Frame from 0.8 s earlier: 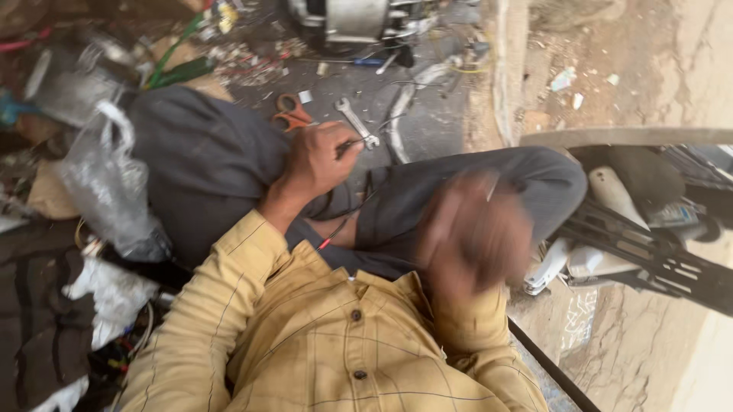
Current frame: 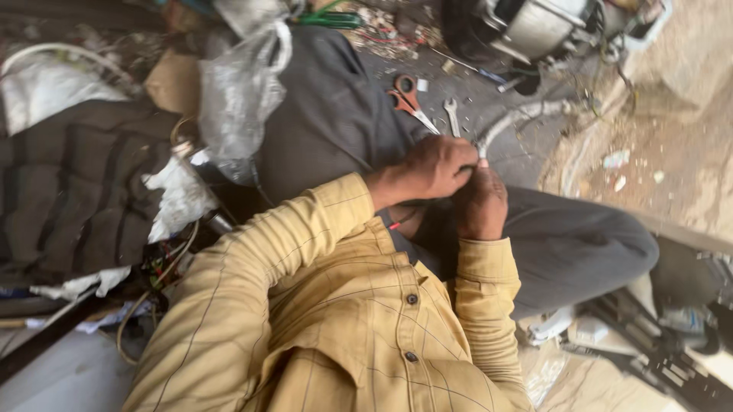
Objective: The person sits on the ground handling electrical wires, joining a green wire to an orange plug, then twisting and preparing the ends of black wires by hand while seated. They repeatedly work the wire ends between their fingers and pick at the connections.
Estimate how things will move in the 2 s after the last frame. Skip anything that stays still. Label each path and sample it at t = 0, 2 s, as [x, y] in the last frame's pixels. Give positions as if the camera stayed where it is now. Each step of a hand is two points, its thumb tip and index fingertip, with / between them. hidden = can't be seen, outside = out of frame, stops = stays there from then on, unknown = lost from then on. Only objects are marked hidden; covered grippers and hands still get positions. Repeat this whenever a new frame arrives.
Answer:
thin black wire with red sleeve: [421, 207] [447, 195]
right hand: [485, 163]/[466, 171] [502, 152]/[480, 152]

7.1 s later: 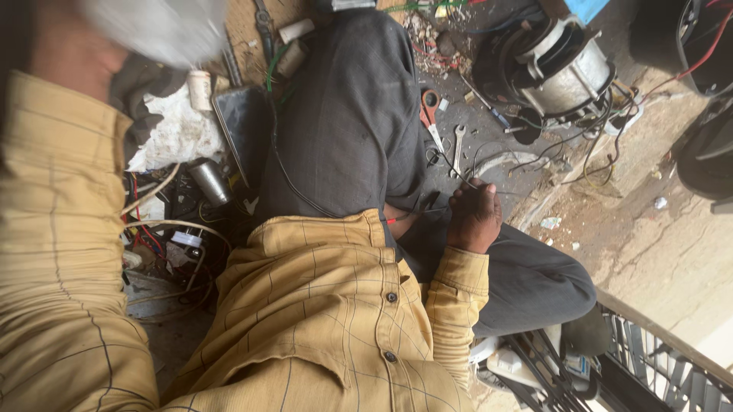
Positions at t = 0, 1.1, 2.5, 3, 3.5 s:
clear plastic bag: [163, 27] [350, 45] hidden hidden hidden
thin black wire with red sleeve: [431, 211] [421, 212] [409, 215] stops
left hand: [138, 3]/outside [334, 84]/[342, 46] unknown
right hand: [495, 187]/[475, 182] [484, 188]/[465, 182] [463, 193]/[444, 188] [463, 194]/[442, 189] [461, 196]/[439, 192]

